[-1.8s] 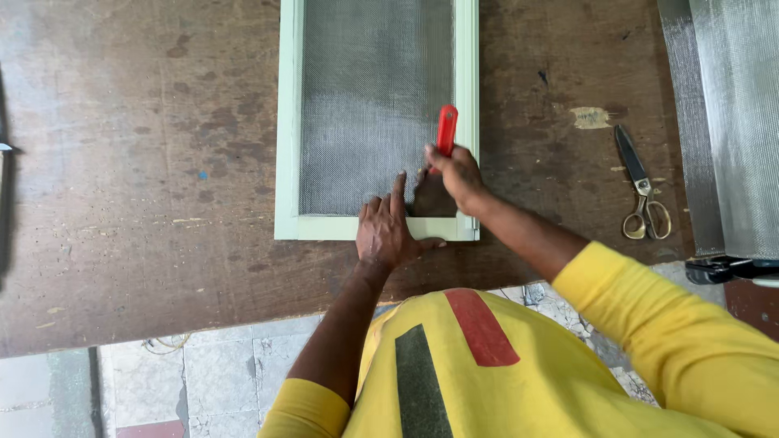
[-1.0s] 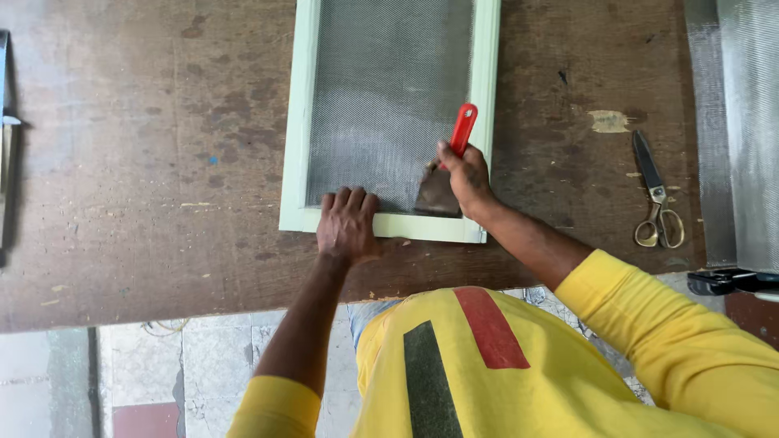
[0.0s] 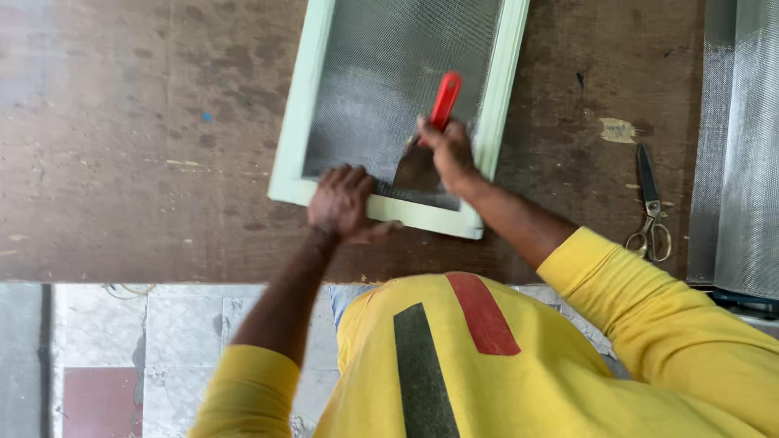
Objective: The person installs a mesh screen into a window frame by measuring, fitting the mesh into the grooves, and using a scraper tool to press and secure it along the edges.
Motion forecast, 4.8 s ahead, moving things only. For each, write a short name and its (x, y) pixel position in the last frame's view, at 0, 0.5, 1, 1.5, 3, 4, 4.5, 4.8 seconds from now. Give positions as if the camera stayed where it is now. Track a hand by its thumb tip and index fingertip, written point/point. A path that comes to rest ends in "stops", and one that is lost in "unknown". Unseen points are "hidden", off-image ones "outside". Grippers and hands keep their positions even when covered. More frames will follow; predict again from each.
pale green window frame with mesh screen: (408, 67) (392, 78) (386, 79) (379, 78) (381, 77) (402, 84) stops
red-handled scraper: (433, 134) (414, 133) (319, 200) (322, 203) (480, 164) (259, 151) (273, 150) (269, 165)
left hand: (396, 223)/(370, 185) (289, 187)/(233, 177) (281, 199)/(225, 181) (278, 198)/(222, 181) (356, 205)/(309, 183) (400, 195)/(394, 178) (396, 196)/(388, 176) (375, 176)/(377, 174)
right hand: (420, 121)/(424, 137) (404, 121)/(403, 135) (288, 197)/(311, 207) (299, 207)/(322, 212) (451, 166)/(463, 137) (229, 125)/(242, 139) (248, 135)/(261, 148) (252, 159)/(261, 161)

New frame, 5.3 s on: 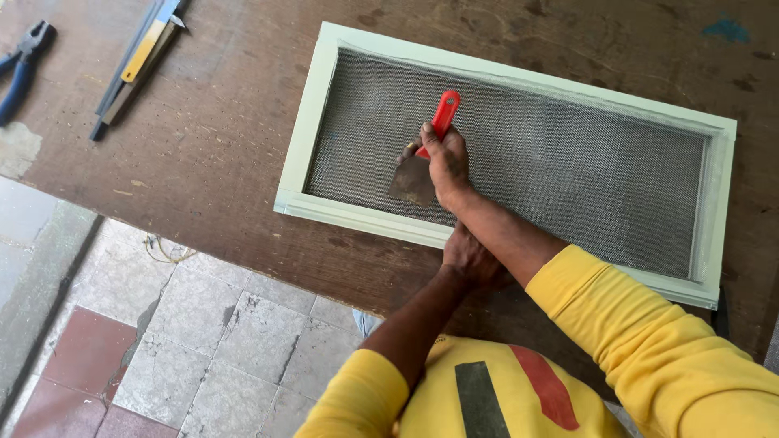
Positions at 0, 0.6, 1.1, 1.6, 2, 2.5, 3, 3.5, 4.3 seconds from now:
pale green window frame with mesh screen: (506, 162) (520, 155) (510, 164) (501, 160) (504, 158) (505, 159) (512, 159) (437, 142) (433, 144)
red-handled scraper: (430, 148) (431, 154) (517, 118) (495, 134) (486, 135) (491, 139) (543, 139) (607, 151) (444, 143)
left hand: (508, 253)/(506, 222) (515, 265)/(510, 227) (486, 252)/(488, 232) (521, 277)/(517, 248) (518, 270)/(515, 249) (522, 278)/(512, 251) (515, 284)/(508, 248) (501, 280)/(495, 242) (514, 285)/(504, 259)
right hand: (427, 122)/(423, 132) (432, 139)/(429, 151) (489, 120)/(483, 129) (468, 135)/(462, 148) (471, 135)/(465, 149) (471, 141)/(466, 153) (485, 163)/(480, 168) (573, 148)/(556, 156) (433, 147)/(428, 158)

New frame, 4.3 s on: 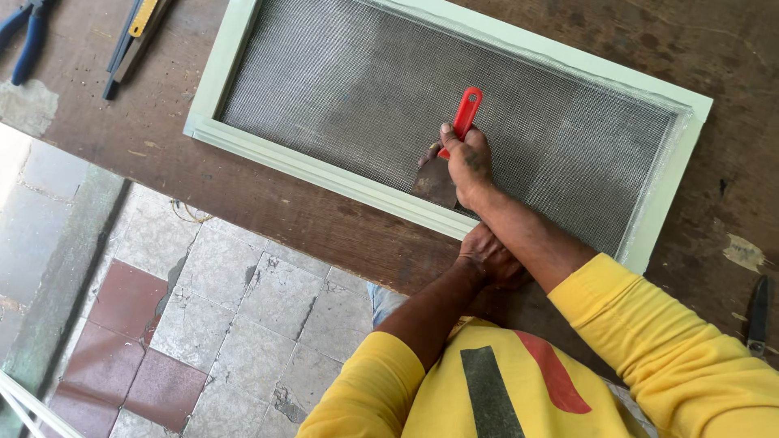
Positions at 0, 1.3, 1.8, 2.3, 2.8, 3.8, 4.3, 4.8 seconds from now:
pale green window frame with mesh screen: (447, 117) (424, 104) (424, 106) (390, 77) (404, 81) (404, 82) (404, 77) (414, 85)
red-handled scraper: (452, 148) (502, 169) (510, 166) (724, 184) outside outside (732, 260) outside
left hand: (526, 272)/(517, 244) (532, 279)/(536, 257) (530, 292)/(536, 261) (524, 262)/(515, 223) (535, 245)/(525, 238) (528, 282)/(526, 239) (526, 279)/(523, 235) (514, 272)/(507, 225)
right hand: (447, 124)/(440, 134) (482, 135)/(475, 147) (476, 163)/(469, 169) (654, 168)/(661, 171) (574, 241)/(562, 237) (607, 221)/(619, 204) (635, 246)/(663, 240) (701, 205)/(727, 197)

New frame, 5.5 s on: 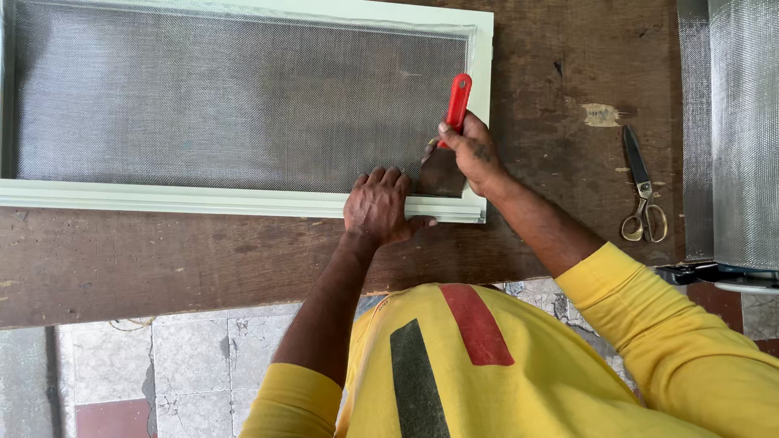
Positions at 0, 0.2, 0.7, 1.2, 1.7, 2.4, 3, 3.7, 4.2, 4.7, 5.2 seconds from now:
pale green window frame with mesh screen: (241, 102) (242, 102) (243, 102) (242, 99) (256, 101) (296, 106) (366, 73) (340, 46) (362, 59) (376, 62) (378, 67)
red-handled scraper: (449, 137) (449, 138) (451, 161) (409, 134) (396, 147) (471, 174) (452, 195) (454, 134) (583, 126) stops
left hand: (435, 225)/(402, 192) (434, 227)/(403, 192) (432, 228)/(405, 188) (388, 216)/(365, 190) (394, 217)/(363, 184) (371, 209)/(345, 179) (367, 197)/(343, 182) (381, 252)/(347, 218) (307, 168)/(284, 158) (322, 162)/(305, 150) (312, 162)/(303, 150)
right hand: (441, 120)/(440, 121) (438, 128)/(437, 129) (440, 160)/(443, 153) (403, 124)/(405, 125) (389, 145)/(393, 145) (460, 187)/(458, 160) (434, 187)/(451, 185) (439, 135)/(448, 100) (464, 161)/(463, 145) (346, 209)/(337, 202) (349, 208)/(335, 203)

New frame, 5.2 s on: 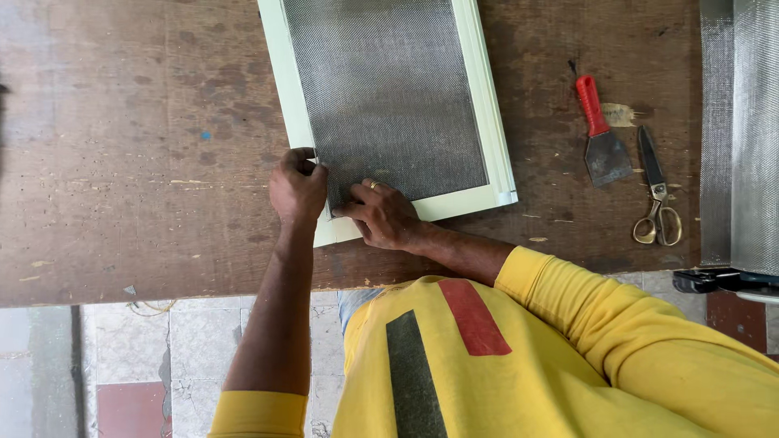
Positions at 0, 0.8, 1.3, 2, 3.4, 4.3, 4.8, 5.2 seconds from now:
pale green window frame with mesh screen: (385, 73) (353, 72) (350, 89) (362, 84) (409, 84) stops
red-handled scraper: (599, 133) (523, 93) (399, 171) (473, 119) (592, 150) stops
left hand: (319, 168)/(310, 156) (313, 168)/(292, 156) (309, 175)/(287, 161) (299, 184)/(296, 169) (354, 156)/(348, 160) (353, 172)/(337, 131) (352, 166)/(337, 129) (351, 174)/(331, 133)
right hand: (353, 216)/(340, 211) (521, 92)/(530, 65) (405, 183)/(396, 166) (479, 130)/(475, 113) (382, 217)/(370, 213) (385, 219)/(378, 220) (381, 230)/(378, 223) (370, 214)/(376, 209)

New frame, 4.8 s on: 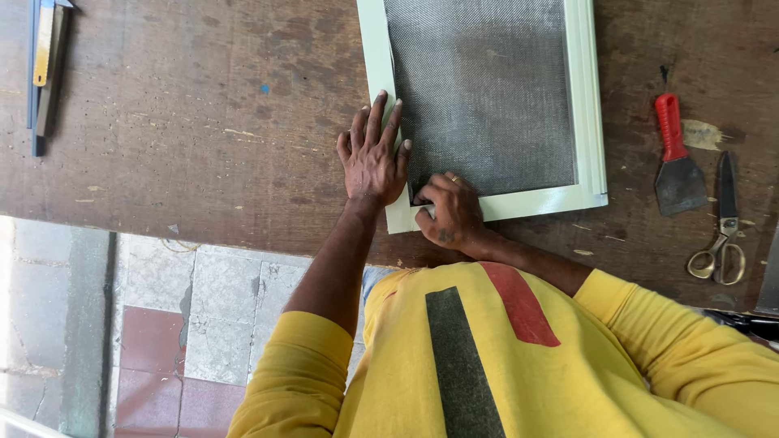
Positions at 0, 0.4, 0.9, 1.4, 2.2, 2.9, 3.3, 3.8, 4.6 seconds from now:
pale green window frame with mesh screen: (481, 67) (477, 66) (478, 70) (475, 74) (468, 60) (464, 66) (467, 67) (466, 68) (455, 42)
red-handled scraper: (676, 156) (676, 156) (676, 156) (676, 156) (676, 156) (459, 134) (423, 144) (425, 161) (529, 125)
left hand: (405, 143)/(396, 103) (403, 150)/(390, 107) (401, 148)/(389, 106) (403, 149)/(388, 108) (396, 145)/(385, 104) (392, 149)/(382, 107) (388, 149)/(381, 105) stops
right hand: (426, 210)/(423, 203) (415, 193)/(421, 188) (433, 197)/(434, 192) (419, 217)/(431, 206) (635, 130)/(664, 114) (451, 132)/(452, 117) (414, 140)/(422, 135) (422, 162)/(427, 153) (510, 124)/(522, 118)

